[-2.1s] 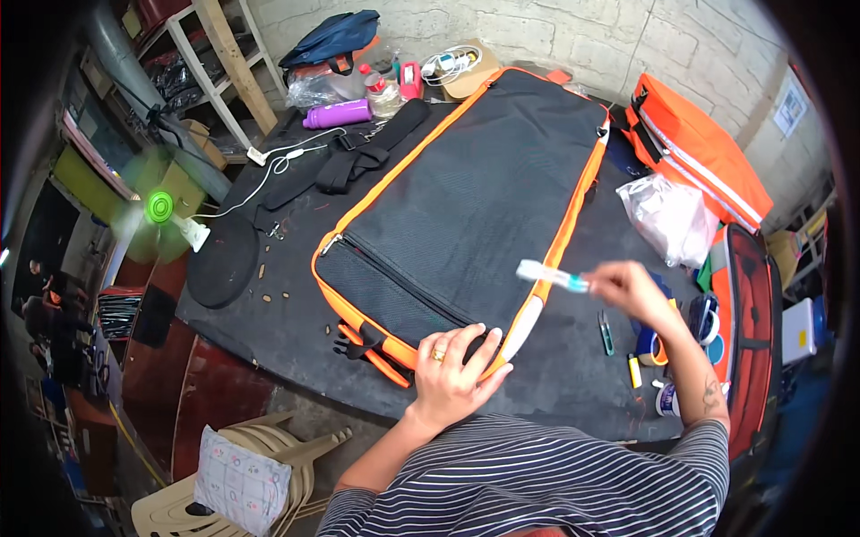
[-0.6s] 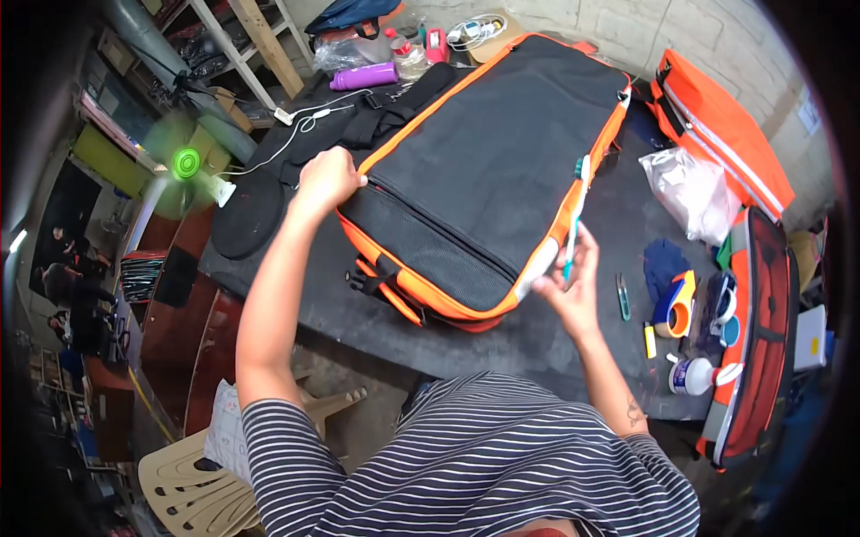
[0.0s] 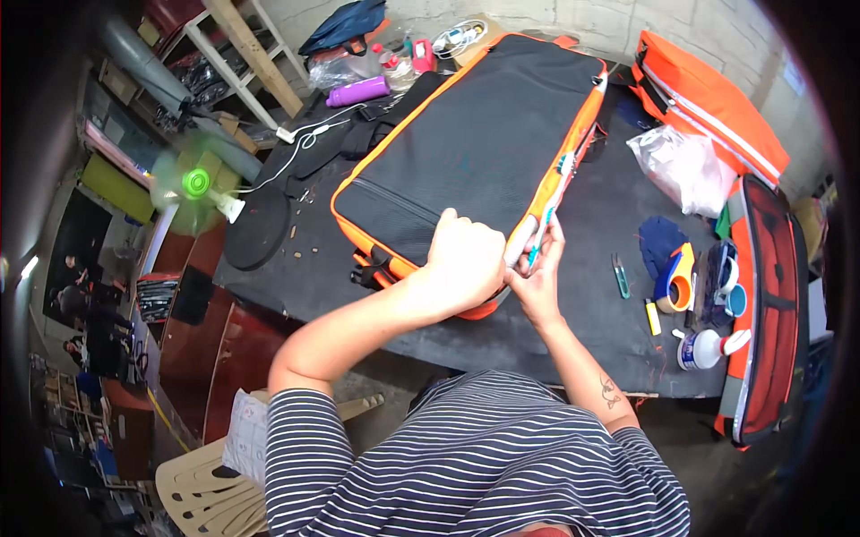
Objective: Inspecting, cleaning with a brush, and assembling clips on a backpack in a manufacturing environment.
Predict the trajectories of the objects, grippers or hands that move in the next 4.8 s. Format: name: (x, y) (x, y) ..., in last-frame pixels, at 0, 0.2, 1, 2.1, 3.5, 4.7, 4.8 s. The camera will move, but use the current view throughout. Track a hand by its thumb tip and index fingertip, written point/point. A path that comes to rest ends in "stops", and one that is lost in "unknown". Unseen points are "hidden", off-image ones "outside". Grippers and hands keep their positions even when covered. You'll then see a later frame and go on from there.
black and orange backpack: (470, 164) (477, 163) (519, 161) (519, 161) (476, 166) stops
white and teal toothbrush: (550, 212) (578, 229) (735, 360) (738, 336) (544, 233) (546, 249) (539, 259)
spray bottle with white and red trigger: (707, 349) (707, 349) (712, 348) (717, 332) (711, 338) stops
left hand: (490, 256)/(471, 256) (518, 260)/(495, 262) (702, 367)/(727, 321) (713, 357)/(724, 313) (502, 285)/(493, 252) (501, 289)/(468, 245) (499, 290)/(467, 246)
right hand: (490, 277)/(549, 214) (544, 278)/(570, 241) (726, 379)/(725, 373) (736, 360)/(734, 352) (594, 217)/(584, 210) (585, 272)/(579, 264) (581, 275)/(573, 266)

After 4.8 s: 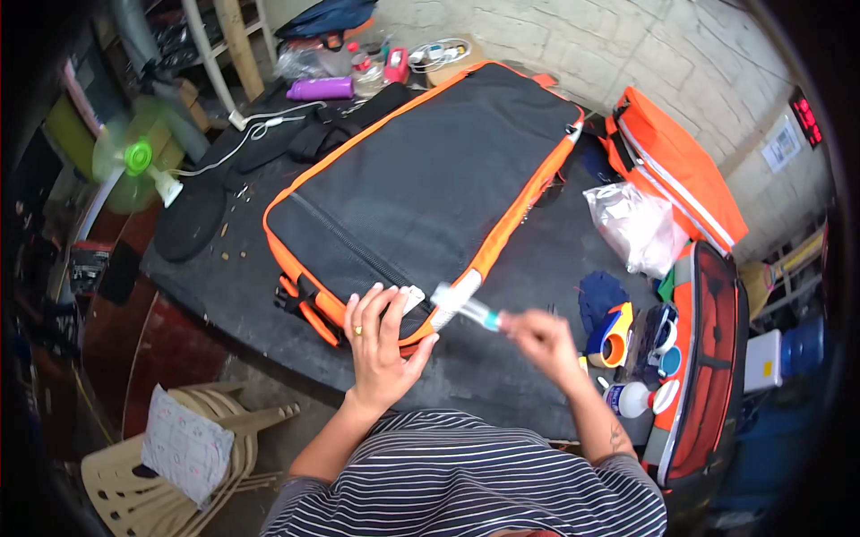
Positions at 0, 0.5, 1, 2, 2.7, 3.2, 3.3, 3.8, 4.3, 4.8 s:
black and orange backpack: (423, 199) (445, 192) (453, 188) (389, 192) (436, 222) (437, 221) (430, 221) (427, 218) (435, 219) (437, 217)
white and teal toothbrush: (477, 313) (557, 217) (546, 215) (630, 198) (586, 307) stops
yellow lighter: (583, 362) (583, 362) (583, 362) (583, 362) (568, 314) (551, 269) (547, 259) (543, 236) stops
left hand: (430, 337)/(403, 291) (420, 337)/(397, 292) (405, 342)/(362, 301) (195, 316)/(202, 306) (366, 131)/(364, 118) (559, 163)/(550, 192) (553, 164)/(541, 191) (549, 162)/(536, 190) (562, 198)/(547, 209) (559, 180)/(547, 197)
right hand: (517, 330)/(510, 320) (553, 255)/(546, 244) (562, 245)/(556, 236) (601, 208)/(583, 194) (567, 367)/(578, 352) (547, 273)/(544, 264) (533, 248)/(531, 249) (521, 229)/(535, 227) (519, 234)/(534, 231) (519, 237)/(535, 230)

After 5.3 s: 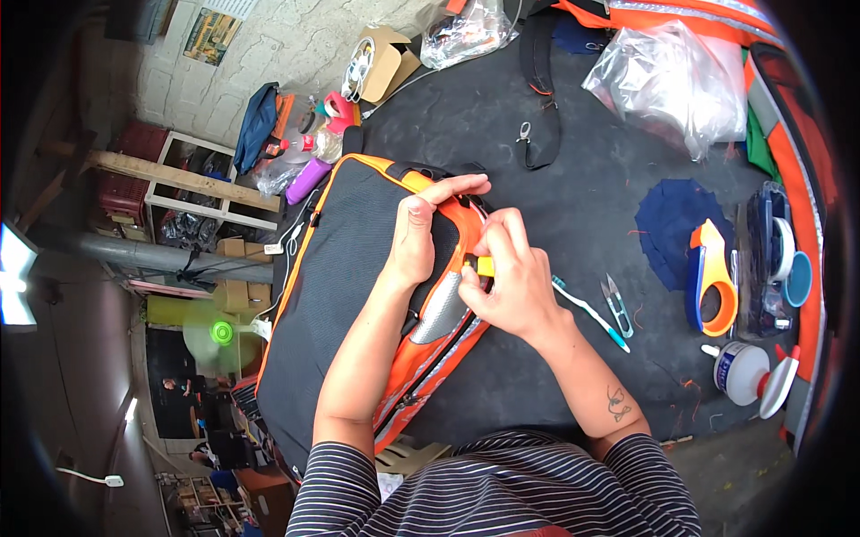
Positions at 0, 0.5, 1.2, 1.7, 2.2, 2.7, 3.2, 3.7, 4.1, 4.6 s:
black and orange backpack: (367, 306) (382, 306) (379, 299) (381, 297) (374, 301) (374, 302) (374, 302) (369, 303) (356, 334) (368, 379)
white and teal toothbrush: (591, 313) (577, 300) (485, 246) (483, 216) (481, 236) (480, 227) (485, 245) (491, 216) (609, 191) (610, 193)
yellow lighter: (482, 266) (634, 274) stops
left hand: (406, 202)/(480, 179) (424, 195)/(449, 190) (451, 217)/(454, 214) (447, 212)/(451, 215) (451, 211)/(453, 214) (449, 209)/(450, 213) (449, 209)/(451, 213) (445, 202)/(453, 201) (272, 276)/(275, 245) (307, 305)/(315, 290)
right hand: (472, 269)/(488, 247) (584, 316)/(593, 303) (488, 240)/(495, 235) (485, 220)/(491, 218) (486, 223)/(492, 228) (484, 223)/(490, 222) (493, 235)/(496, 230) (493, 216)/(498, 218) (578, 174)/(586, 164) (502, 339)/(491, 297)

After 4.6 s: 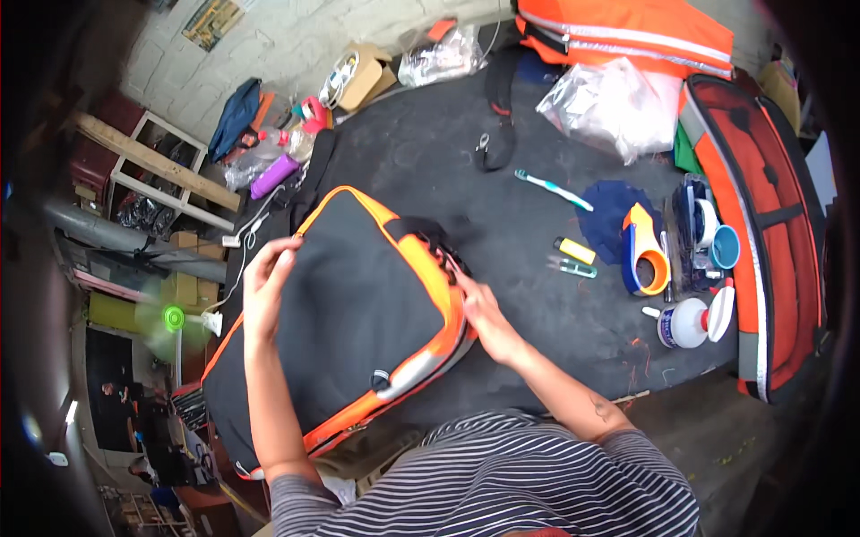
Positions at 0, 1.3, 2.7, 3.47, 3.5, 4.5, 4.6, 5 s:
black and orange backpack: (349, 322) (376, 318) (373, 332) (379, 332) (379, 331) (369, 329) stops
left hand: (293, 255)/(301, 244) (451, 221)/(460, 200) (444, 264)/(433, 249) (456, 230)/(439, 228) (457, 228)/(439, 226) (444, 263)/(441, 251) (442, 257)/(441, 249) (436, 263)/(441, 261)
right hand: (468, 291)/(453, 267) (453, 282)/(442, 264) (445, 278)/(441, 261) (442, 287)/(435, 265) (442, 287)/(434, 266) (439, 285)/(436, 259) stops

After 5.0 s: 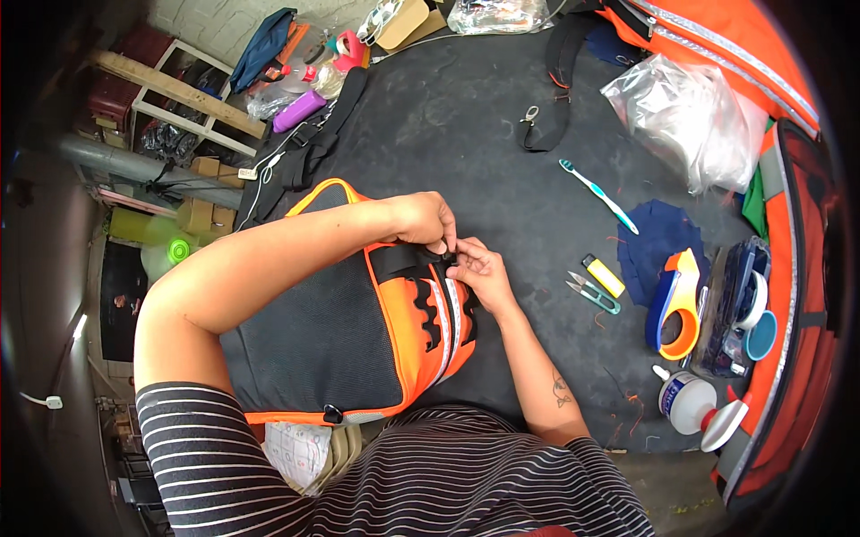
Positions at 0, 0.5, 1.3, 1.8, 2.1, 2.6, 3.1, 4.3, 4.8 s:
yellow lighter: (603, 275) (603, 275) (603, 275) (594, 266) (562, 260) (490, 246) (480, 249) (493, 249) (492, 248)
left hand: (441, 253)/(448, 250) (436, 248)/(447, 251) (445, 256)/(454, 222) (410, 237)/(436, 239) (467, 225)/(458, 222) (479, 203)/(472, 217) (484, 205)/(479, 217) (485, 207)/(479, 210) (481, 208)/(481, 210)
right hand: (444, 272)/(444, 239) (443, 273)/(442, 241) (447, 271)/(444, 237) (599, 271)/(613, 256) (571, 234)/(566, 236) (479, 232)/(493, 237) stops

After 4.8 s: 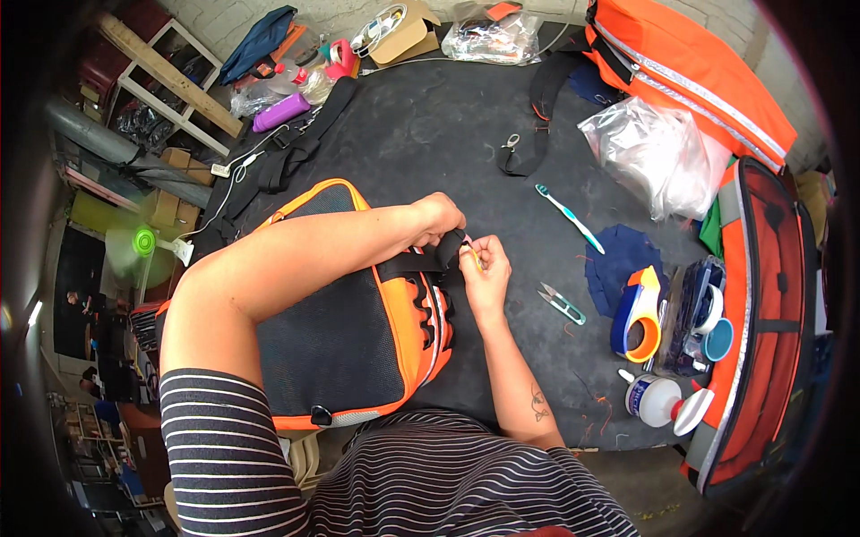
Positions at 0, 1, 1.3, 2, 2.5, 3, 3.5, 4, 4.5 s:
yellow lighter: (476, 259) (496, 257) (492, 264) (464, 255) (463, 255) (462, 255) (457, 259) (451, 262) (446, 266)
left hand: (463, 223)/(462, 225) (480, 239)/(464, 221) (461, 238)/(456, 234) (455, 229)/(454, 236) (456, 229)/(454, 234) (457, 229)/(454, 235) (454, 230)/(449, 239) (391, 236)/(398, 239) (393, 241)/(398, 241)
right hand: (465, 247)/(469, 253) (478, 241)/(476, 255) (498, 239)/(486, 246) (465, 250)/(466, 253) (463, 251)/(466, 253) (463, 251)/(465, 253) (457, 252)/(458, 255) (437, 252)/(441, 253) (433, 260)/(440, 258)

